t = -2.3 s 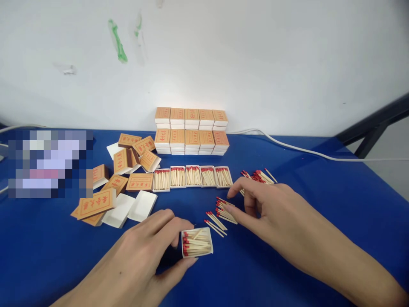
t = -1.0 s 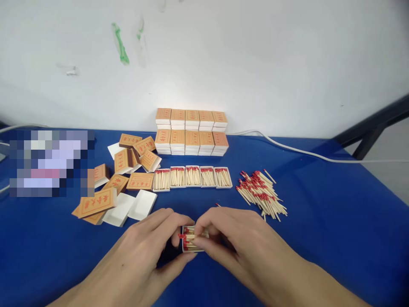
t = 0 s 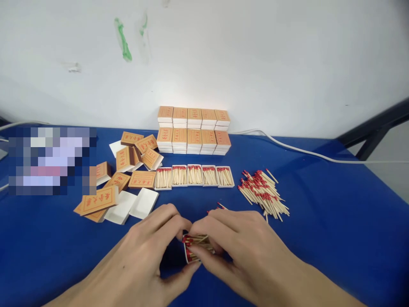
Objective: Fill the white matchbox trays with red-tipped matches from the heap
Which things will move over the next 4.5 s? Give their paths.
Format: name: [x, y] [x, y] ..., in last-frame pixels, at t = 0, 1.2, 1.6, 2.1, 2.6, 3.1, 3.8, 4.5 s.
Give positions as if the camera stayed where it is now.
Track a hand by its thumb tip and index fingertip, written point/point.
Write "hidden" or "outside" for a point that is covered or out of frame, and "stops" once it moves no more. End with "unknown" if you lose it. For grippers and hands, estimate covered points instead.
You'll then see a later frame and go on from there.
white tray of matches: [197, 248] [199, 241] [201, 239] [197, 240] stops
small bunch of red-tipped matches: [218, 221] [218, 221] [218, 221] [219, 219] [218, 216] [188, 245] [188, 241] [190, 238]
left hand: [186, 248]/[191, 247] [189, 242]/[195, 237] [189, 242]/[198, 234] [186, 241]/[195, 229] [186, 240]/[195, 230] [191, 241]/[194, 236] [187, 242]/[195, 236] [186, 242]/[185, 254]
right hand: [193, 241]/[196, 246] [218, 204]/[211, 207] [233, 200]/[236, 208] [220, 223]/[231, 220] [223, 213]/[229, 223] [197, 246]/[203, 249] [194, 242]/[195, 246] [202, 235]/[201, 245]

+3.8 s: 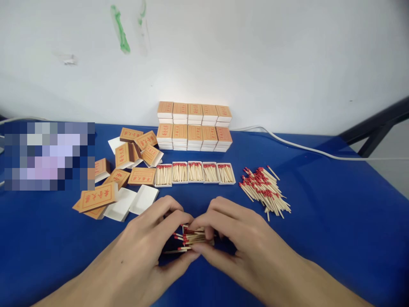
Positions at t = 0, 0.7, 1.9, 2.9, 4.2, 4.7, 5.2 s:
white tray of matches: [196, 237] [195, 235] [196, 234] [201, 234] [201, 220] stops
left hand: [188, 239]/[196, 233] [187, 239]/[186, 251] [162, 215]/[170, 223] [194, 239]/[181, 223] unknown
right hand: [195, 239]/[196, 243] [203, 232]/[202, 242] [197, 237]/[200, 244] [212, 231]/[211, 229] [207, 225]/[208, 221] [207, 223]/[211, 221] [206, 226]/[206, 223]

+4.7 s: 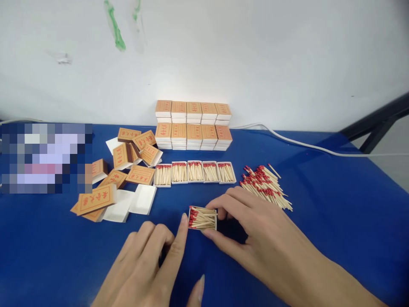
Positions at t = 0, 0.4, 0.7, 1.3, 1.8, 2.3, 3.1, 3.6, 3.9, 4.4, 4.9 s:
white tray of matches: [203, 218] [203, 220] [204, 220] [203, 219] [203, 216] [202, 216] [202, 212] [201, 220] [199, 222] [199, 222] [190, 218]
left hand: [187, 263]/[189, 212] [191, 264]/[193, 211] [191, 257]/[199, 208] [186, 245]/[199, 214] [185, 239]/[194, 201] [184, 237]/[188, 205] [184, 231]/[186, 206] [158, 194]/[163, 191] [159, 191]/[166, 186] [156, 186]/[166, 183] [144, 172]/[144, 167]
right hand: [209, 223]/[212, 221] [207, 226]/[207, 223] [207, 226]/[205, 221] [209, 222]/[208, 224] [210, 227]/[204, 205] [207, 220]/[202, 209] [206, 220]/[204, 207] [202, 235]/[219, 229] [208, 237]/[195, 194] [204, 235]/[193, 198] [192, 233]/[185, 207]

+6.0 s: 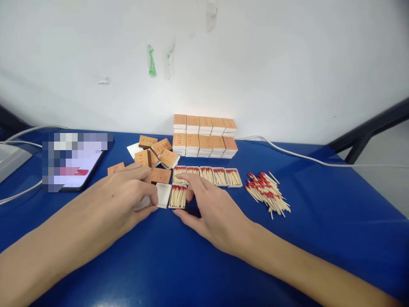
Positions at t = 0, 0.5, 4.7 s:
empty white matchbox tray: [160, 196] [185, 205] [216, 234]
left hand: [155, 199]/[154, 206] [177, 213]/[179, 223] [213, 245]/[222, 240]
right hand: [179, 210]/[176, 179] [188, 215]/[184, 177] [243, 207]/[250, 215]

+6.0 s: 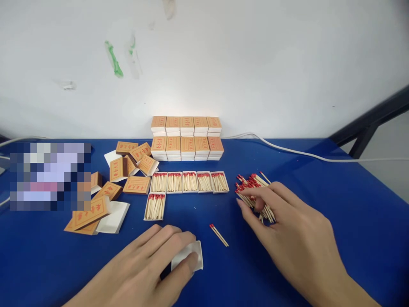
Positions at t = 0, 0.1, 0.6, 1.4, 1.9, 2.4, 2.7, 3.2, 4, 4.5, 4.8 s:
red-tipped match: [220, 235] [220, 235] [220, 235] [218, 235] [222, 215] [224, 219] stops
red-tipped match: [243, 199] [242, 196] [237, 200] [220, 233] [223, 214] [226, 218] [226, 218] hidden hidden hidden hidden
red-tipped match: hidden hidden hidden hidden hidden [237, 198] [229, 206] [227, 217] [227, 217] [227, 217] hidden
red-tipped match: hidden hidden hidden hidden hidden hidden hidden [237, 197] [235, 209] [231, 213] [228, 214]
left hand: [191, 284]/[201, 263] [191, 288]/[200, 263] [189, 282]/[202, 265] [181, 277]/[200, 262] [189, 275]/[201, 261] [186, 264]/[196, 255] [186, 268]/[194, 260] [186, 275]/[195, 263] [182, 278]/[191, 265] [186, 279]/[192, 265] [184, 275]/[190, 267]
right hand: [246, 197]/[244, 200] [249, 193]/[247, 197] [246, 194]/[246, 201] [221, 222]/[229, 235] [225, 214]/[235, 226] [241, 197]/[245, 205] [234, 202]/[242, 214] [243, 196]/[246, 204] [238, 202]/[244, 214] [235, 205]/[242, 215] [232, 209]/[237, 219]

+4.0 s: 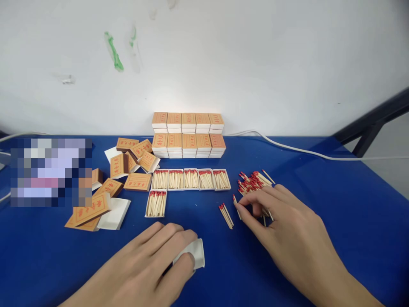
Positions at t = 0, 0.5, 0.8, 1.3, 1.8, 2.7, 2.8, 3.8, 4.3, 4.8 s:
red-tipped match: [237, 206] [233, 210] [230, 211] [231, 213] [228, 215] hidden hidden hidden hidden hidden
red-tipped match: hidden hidden hidden hidden hidden hidden hidden hidden [249, 200] [232, 211]
left hand: [183, 274]/[192, 262] [188, 275]/[193, 261] [186, 271]/[192, 264] [190, 277]/[190, 262] [182, 277]/[189, 262] [187, 269]/[199, 250] [187, 266]/[199, 250] [187, 260]/[199, 251] [185, 260]/[198, 252] [186, 262]/[197, 260]
right hand: [240, 199]/[246, 212] [237, 202]/[243, 213] [233, 206]/[238, 217] [233, 208]/[238, 216] [250, 190]/[250, 198] [249, 208]/[253, 213] [251, 212]/[254, 216] [257, 202]/[258, 206] [257, 201]/[259, 209] [235, 205]/[240, 218]

